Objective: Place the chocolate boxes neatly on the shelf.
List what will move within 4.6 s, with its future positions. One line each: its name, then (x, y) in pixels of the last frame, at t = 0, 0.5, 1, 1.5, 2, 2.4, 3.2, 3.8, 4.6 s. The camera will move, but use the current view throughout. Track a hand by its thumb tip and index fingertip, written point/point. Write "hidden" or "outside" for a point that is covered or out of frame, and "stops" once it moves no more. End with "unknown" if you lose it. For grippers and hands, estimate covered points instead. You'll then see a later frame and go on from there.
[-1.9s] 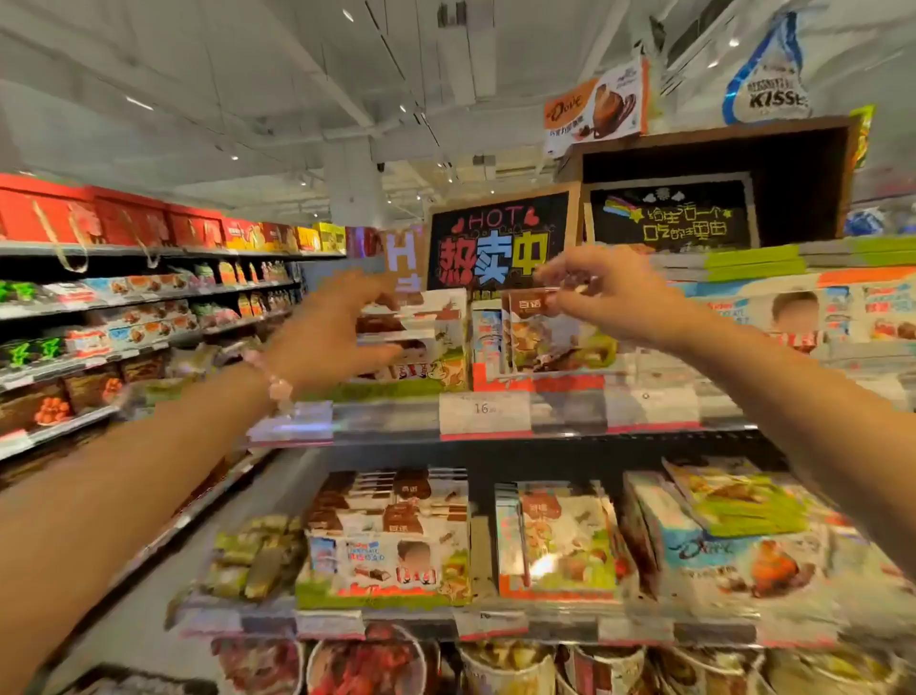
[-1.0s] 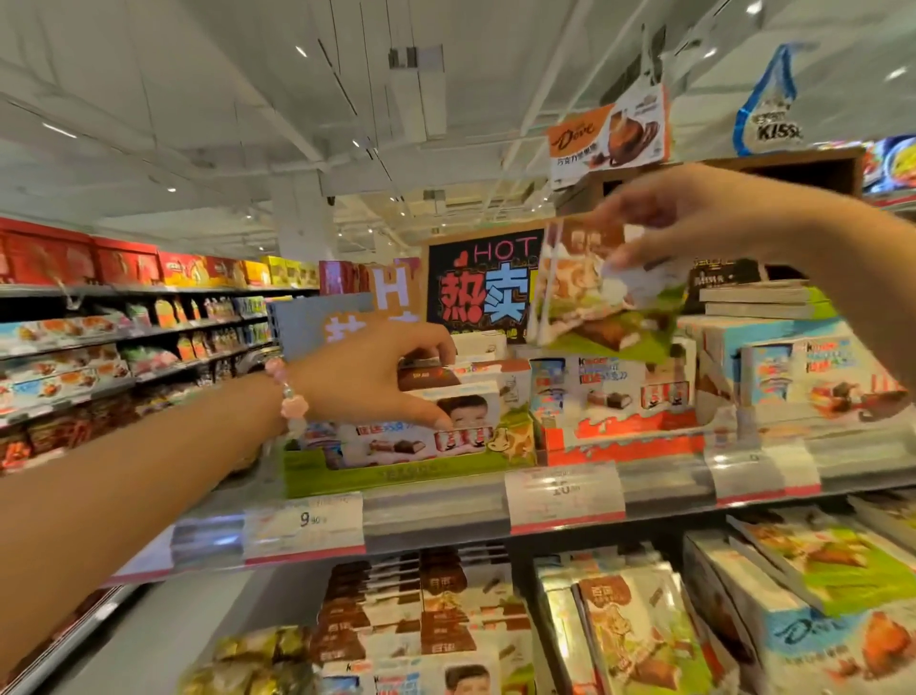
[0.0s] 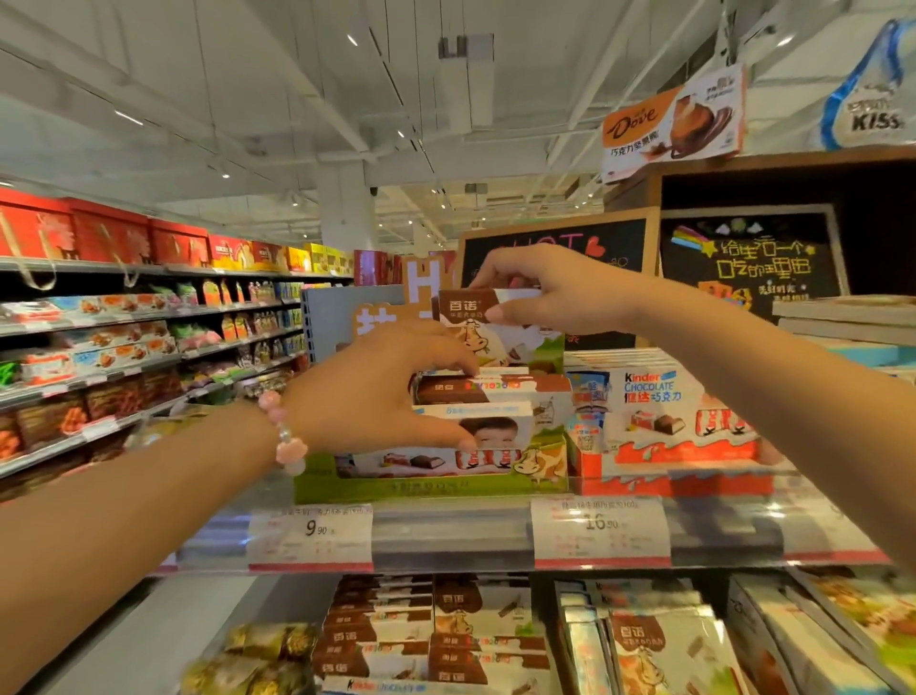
brown and green cow chocolate box: (498, 341) (490, 335) (481, 346) (475, 340) (459, 343) (464, 334) hidden hidden hidden
white and red Kinder chocolate box: (441, 441) (429, 431) (437, 438) (430, 435) (428, 438) (430, 433) (422, 399) (511, 352) (610, 339)
white and red Kinder chocolate box: hidden hidden hidden hidden hidden hidden (541, 253) (741, 322) (707, 408)
left hand: (493, 444)/(491, 379) (483, 415)/(489, 361) (480, 426)/(487, 370) (424, 438)/(421, 364) (421, 425)/(411, 370) (419, 419)/(422, 375) (428, 365)/(416, 353) (492, 314)/(491, 299) (587, 304)/(586, 288)
right hand: (481, 312)/(471, 295) (494, 307)/(471, 298) (479, 346)/(454, 319) (471, 353)/(465, 362) (458, 391)/(473, 389) (470, 337)/(485, 354) (603, 206)/(579, 237) (788, 255)/(769, 287) (722, 312)/(708, 345)

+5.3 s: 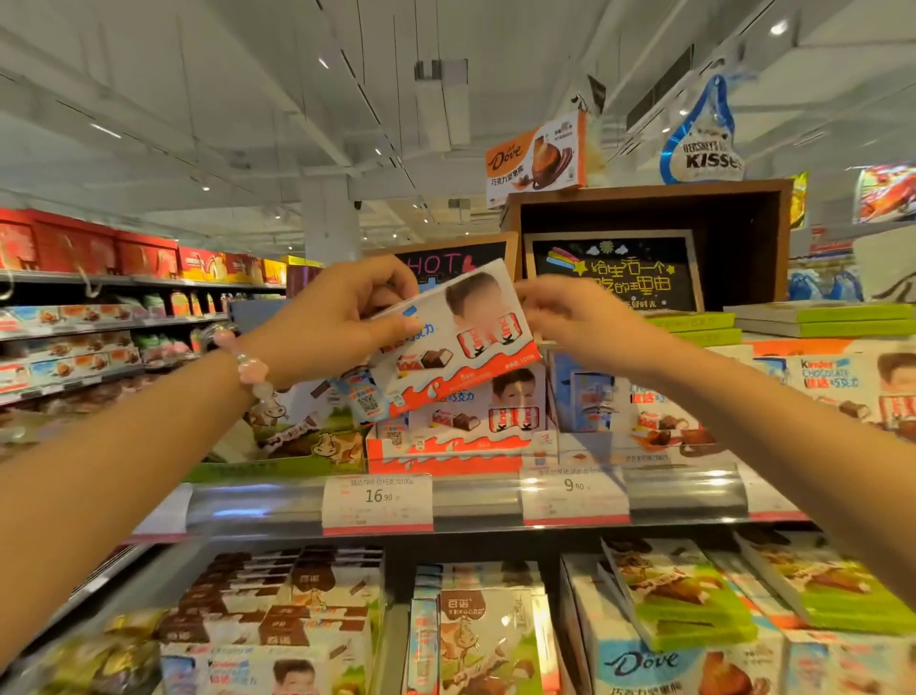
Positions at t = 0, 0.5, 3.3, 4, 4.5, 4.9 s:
white and red Kinder chocolate box: (441, 341) (463, 388) (482, 395) stops
stack of green and white chocolate boxes: (687, 330) (687, 330) (614, 320) (604, 289) (537, 263) (309, 284)
stack of green and white chocolate boxes: (827, 320) (827, 320) (821, 318) (828, 309) (738, 271) (572, 267)
left hand: (423, 322)/(421, 307) (459, 369)/(465, 344) (710, 306)/(640, 323) (671, 277)/(633, 279) (555, 241)/(566, 250) (292, 250)/(286, 249)
right hand: (513, 311)/(494, 293) (523, 373)/(492, 339) (800, 315)/(809, 311) (801, 312)/(805, 311) (756, 256)/(753, 264) (596, 260)/(580, 227)

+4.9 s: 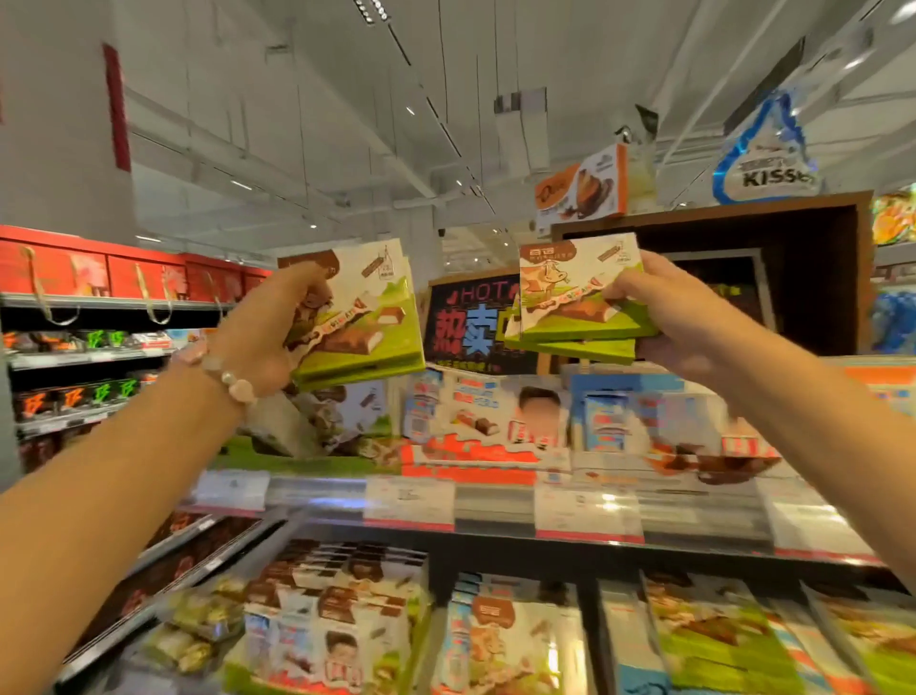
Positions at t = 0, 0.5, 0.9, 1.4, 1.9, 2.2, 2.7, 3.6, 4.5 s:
stack of green and white chocolate boxes: (355, 315) (143, 378) (119, 443) (143, 430) (147, 415) (169, 418) (200, 399) (296, 311) (293, 363)
stack of green and white chocolate boxes: (580, 297) (370, 286) (258, 326) (269, 369) (258, 371) (266, 370) hidden hidden hidden
left hand: (338, 291)/(332, 290) (173, 339)/(174, 341) (159, 420)/(164, 416) (164, 408)/(186, 398) (158, 387)/(195, 380) (184, 389)/(199, 386) (189, 364)/(234, 359) (255, 431)/(298, 367) (254, 430)/(283, 329)
right hand: (602, 291)/(591, 259) (373, 286)/(401, 246) (260, 330)/(273, 282) (274, 375)/(291, 369) (252, 375)/(266, 374) (272, 366)/(265, 370) (206, 391)/(219, 338) (311, 301)/(314, 277) (291, 341)/(286, 338)

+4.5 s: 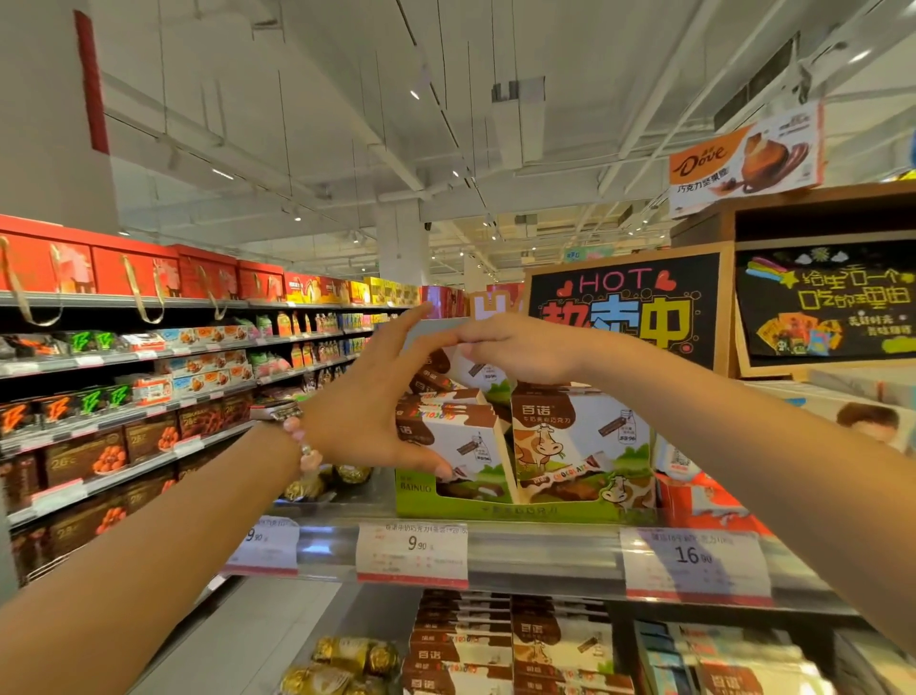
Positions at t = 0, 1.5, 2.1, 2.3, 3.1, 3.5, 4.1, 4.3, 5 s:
stack of green and white chocolate boxes: (461, 373) (441, 367) (446, 366) (449, 372) (460, 372) (454, 367) hidden hidden hidden
left hand: (457, 470)/(471, 329) (452, 432)/(458, 364) (447, 443)/(458, 358) (447, 450)/(465, 356) (466, 457)/(476, 354) (511, 404)/(495, 329) (891, 368)/(868, 371) outside outside
right hand: (460, 345)/(437, 340) (437, 356)/(436, 358) (488, 438)/(435, 353) (483, 445)/(431, 357) (489, 462)/(445, 353) (524, 353)/(513, 318) outside outside outside

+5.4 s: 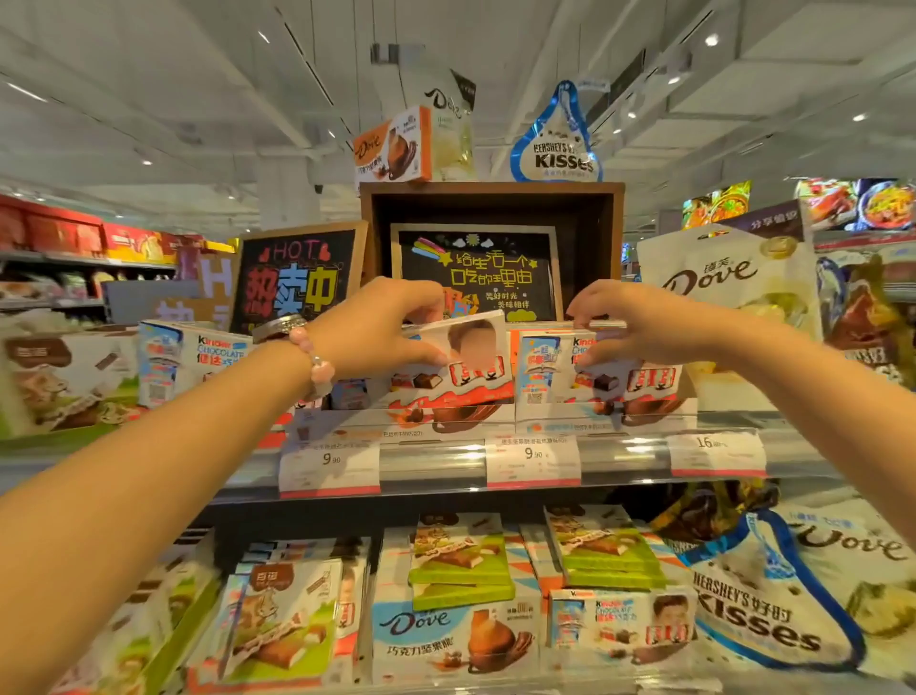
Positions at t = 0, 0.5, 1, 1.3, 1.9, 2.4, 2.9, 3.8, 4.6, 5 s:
white and red Kinder chocolate box: (203, 365) (203, 365) (203, 365) (203, 365) (203, 365) (203, 365) (203, 365) (203, 365) (234, 377) (234, 379)
white and red Kinder chocolate box: (429, 367) (301, 286) (141, 413) (160, 418) (155, 417) (155, 419) (154, 399) (242, 242) (258, 251) (248, 298)
white and red Kinder chocolate box: (598, 368) (529, 269) (369, 237) (289, 202) (240, 247) (235, 328) hidden hidden hidden hidden
left hand: (454, 357)/(432, 333) (326, 260)/(336, 240) (185, 392)/(203, 377) (202, 396)/(217, 383) (203, 392)/(206, 384) (202, 394)/(206, 386) (190, 366)/(202, 358) (157, 243)/(146, 219) (217, 398)/(221, 356) (215, 394)/(218, 349)
right hand: (571, 359)/(567, 335) (516, 228)/(520, 219) (378, 198)/(374, 207) (320, 179)/(312, 155) (267, 227)/(260, 199) (237, 321)/(219, 307) (207, 293)/(206, 288) (278, 233)/(270, 194) (290, 270)/(307, 248) (284, 312)/(264, 262)

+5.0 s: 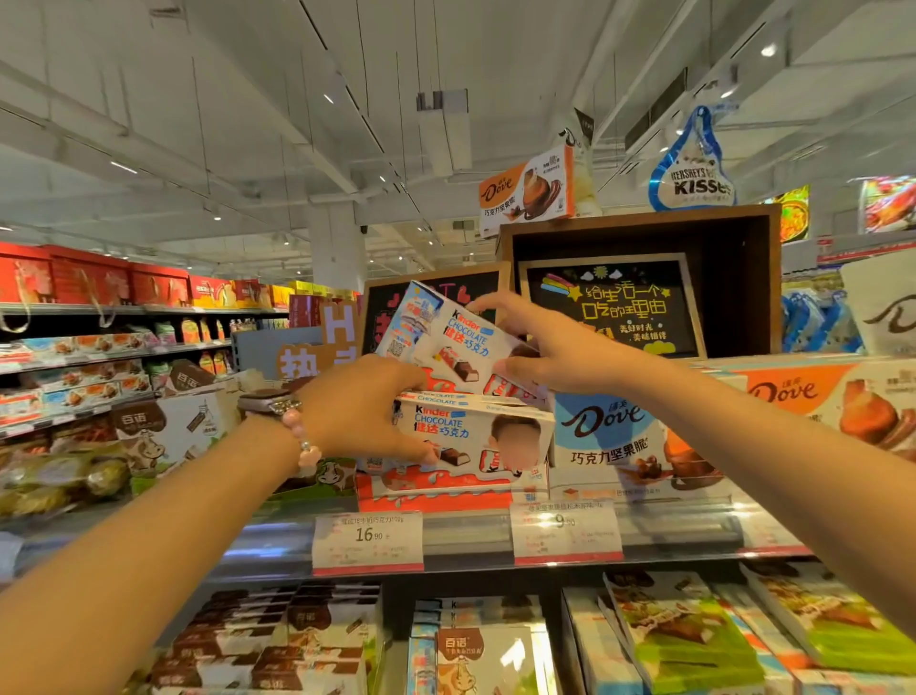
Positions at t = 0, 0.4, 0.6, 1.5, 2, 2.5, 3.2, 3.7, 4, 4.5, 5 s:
white and red Kinder chocolate box: (461, 351) (463, 379) (465, 386) hidden hidden hidden hidden hidden hidden hidden hidden
blue and white Dove box: (637, 437) (637, 437) (637, 437) (637, 437) (628, 432) (628, 386) (667, 316) (622, 318) (562, 351) (568, 362) (636, 397)
orange and white Dove box: (830, 408) (830, 408) (830, 408) (830, 408) (888, 413) (862, 405) (879, 349) (759, 361) (682, 383) (650, 438) (734, 467)
left hand: (444, 453)/(431, 404) (438, 458)/(436, 343) (440, 455)/(432, 368) (581, 396)/(546, 344) (693, 430)/(667, 381) (675, 375)/(666, 341) (729, 290)/(692, 262) (719, 280)/(653, 257) (662, 308)/(598, 286) (622, 322)/(614, 290) (708, 367)/(665, 336)
right hand: (493, 363)/(471, 314) (491, 383)/(439, 345) (486, 388)/(439, 356) (653, 322)/(627, 313) (826, 379)/(790, 349) (805, 404)/(758, 347) (826, 345)/(800, 301) (693, 344)/(666, 315) (629, 347)/(604, 333) (625, 405)/(599, 372) (720, 334)/(656, 288)

